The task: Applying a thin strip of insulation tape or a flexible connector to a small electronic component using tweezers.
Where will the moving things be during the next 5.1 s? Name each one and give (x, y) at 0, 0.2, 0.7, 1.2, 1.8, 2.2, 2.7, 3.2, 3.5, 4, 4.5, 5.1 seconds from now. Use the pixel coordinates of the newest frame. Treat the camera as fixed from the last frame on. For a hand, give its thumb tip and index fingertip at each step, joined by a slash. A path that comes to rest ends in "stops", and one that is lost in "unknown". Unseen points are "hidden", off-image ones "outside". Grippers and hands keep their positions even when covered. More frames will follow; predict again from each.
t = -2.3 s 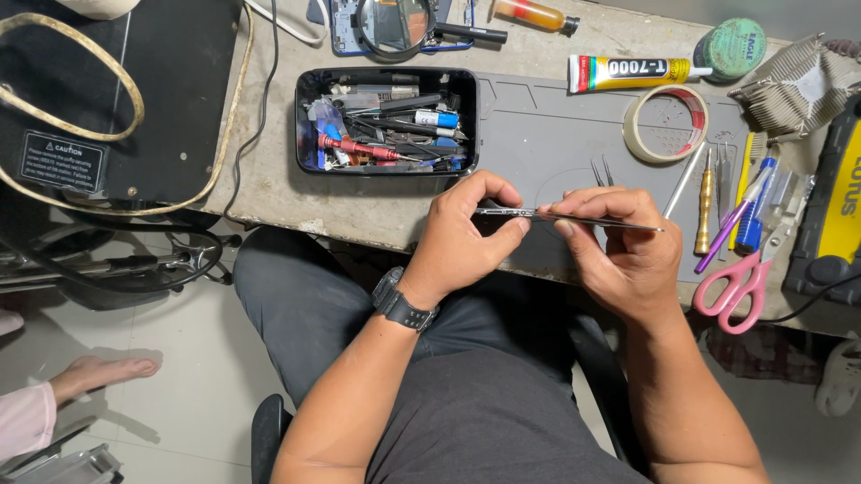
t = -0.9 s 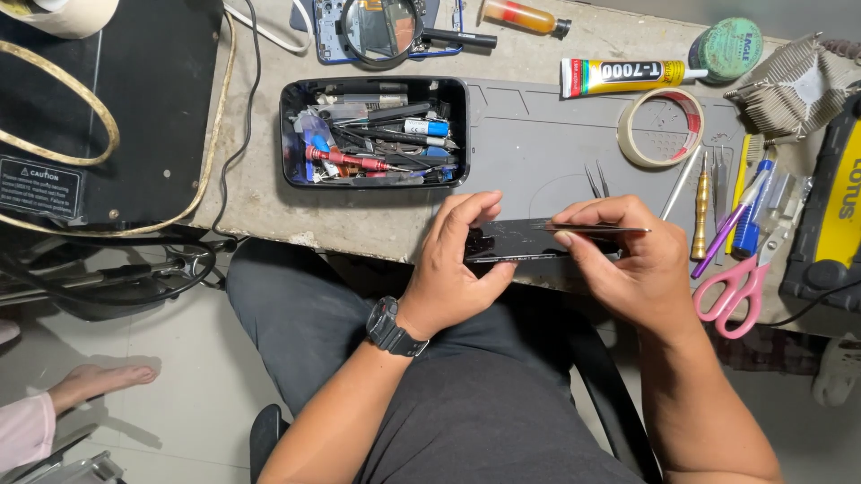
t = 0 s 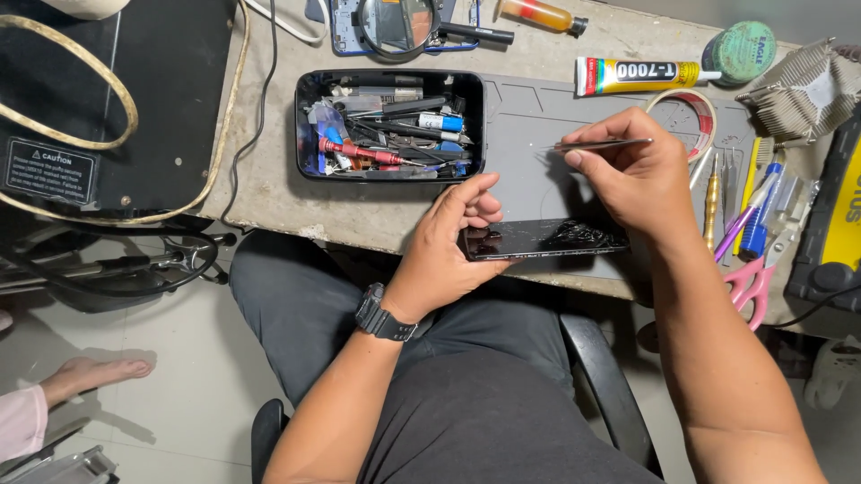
cracked black smartphone: (545, 239) (545, 239) (545, 240) (546, 241) (548, 237) (550, 235) (557, 230) (565, 230) (562, 231) (557, 227) stops
straight silver metal tweezers: (595, 144) (586, 138) (584, 141) (586, 143) (614, 144) (650, 218) (629, 234) (623, 239) (617, 243) (609, 238) stops
left hand: (516, 256)/(491, 177) (517, 256)/(490, 177) (516, 257)/(491, 178) (517, 256)/(490, 179) (519, 255)/(490, 179) (515, 244)/(503, 197) (515, 234)/(506, 208) (522, 233)/(513, 213) (525, 235)/(511, 219) (518, 235)/(510, 221) (510, 222)/(511, 219) (510, 220)/(511, 219)
right hand: (567, 154)/(585, 139) (562, 146)/(579, 135) (561, 148)/(576, 139) (560, 148)/(574, 139) (580, 149)/(599, 137) (606, 226)/(638, 211) (596, 238)/(621, 228) (587, 244)/(607, 233) (579, 250)/(598, 240) (573, 246)/(591, 235) stops

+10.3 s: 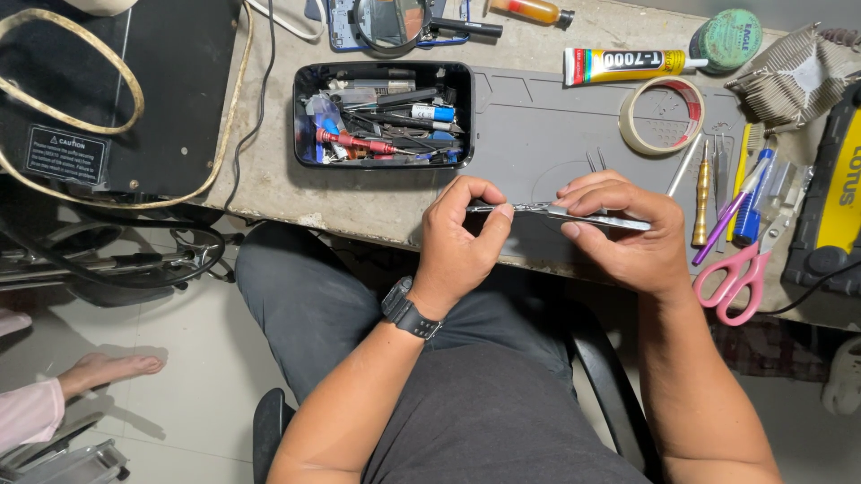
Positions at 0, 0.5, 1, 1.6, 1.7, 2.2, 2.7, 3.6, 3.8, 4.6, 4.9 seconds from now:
straight silver metal tweezers: (591, 218) (590, 218) (591, 218) (590, 219) (590, 219) (594, 216) (617, 206) (609, 178) (589, 181) (583, 185) (582, 185)
left hand: (505, 208)/(499, 204) (504, 206)/(498, 203) (504, 207)/(498, 204) (504, 207)/(498, 205) (504, 207)/(498, 205) (504, 205)/(499, 203) (502, 200)/(497, 198) (500, 192)/(497, 189) stops
right hand: (560, 225)/(574, 215) (559, 225)/(573, 214) (559, 225)/(574, 215) (559, 226)/(573, 215) (559, 226)/(574, 214) (564, 224)/(579, 212) (589, 211)/(608, 199) (574, 184)/(601, 163) (560, 187)/(580, 170) (554, 190)/(571, 176) (550, 191)/(567, 178)

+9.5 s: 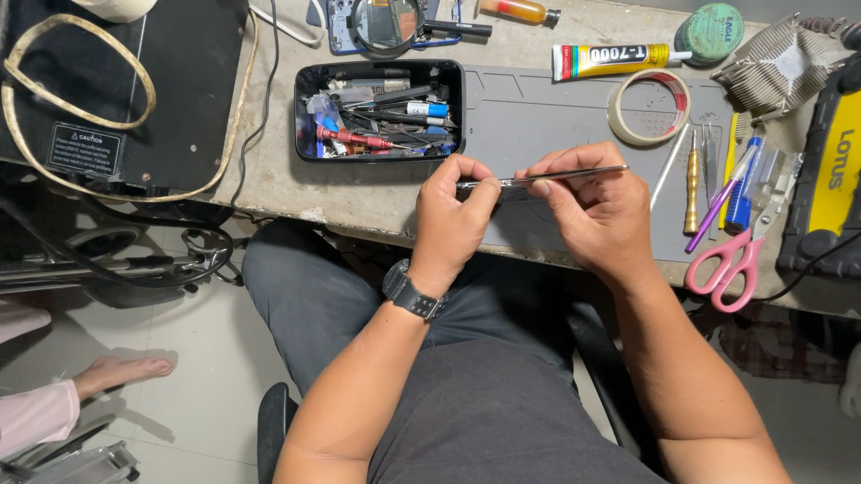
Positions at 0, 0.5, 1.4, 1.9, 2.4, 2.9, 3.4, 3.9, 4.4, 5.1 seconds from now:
left hand: (491, 184)/(490, 181) (494, 187)/(489, 180) (496, 187)/(488, 180) (496, 187)/(488, 181) (497, 188)/(488, 183) (498, 190)/(488, 184) (498, 190)/(488, 185) (496, 191)/(488, 185) (499, 198)/(488, 186) (499, 199)/(488, 188)

